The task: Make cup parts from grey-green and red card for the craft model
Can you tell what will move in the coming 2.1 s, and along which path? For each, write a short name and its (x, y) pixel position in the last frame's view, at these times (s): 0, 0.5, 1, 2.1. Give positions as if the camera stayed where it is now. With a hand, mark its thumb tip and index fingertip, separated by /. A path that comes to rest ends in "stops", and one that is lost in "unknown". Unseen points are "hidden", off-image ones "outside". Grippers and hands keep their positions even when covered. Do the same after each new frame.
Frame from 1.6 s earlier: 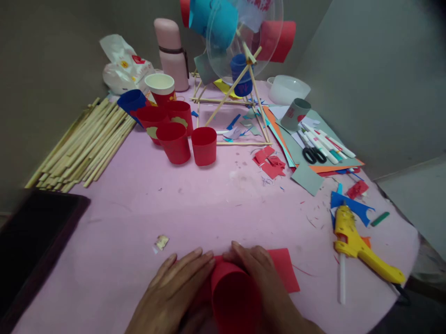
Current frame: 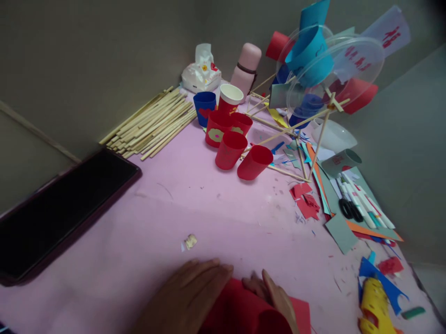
red card tube: hidden outside outside (179, 165)
folded red card sheet: (244, 299) (257, 311) (265, 310) (256, 323)
left hand: outside/(231, 277) (218, 323)/(233, 284) (216, 317)/(238, 284) (218, 321)/(239, 292)

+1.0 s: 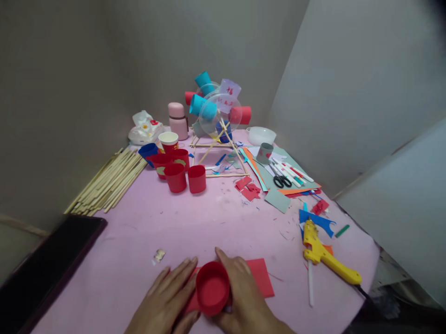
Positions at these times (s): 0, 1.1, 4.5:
red card tube: (213, 288) (120, 205) (120, 205)
folded red card sheet: (231, 284) (217, 291) (226, 218)
left hand: (196, 310)/(203, 273) (195, 310)/(194, 272) unknown
right hand: (218, 313)/(215, 251) (183, 233)/(187, 205) (251, 215)/(243, 208)

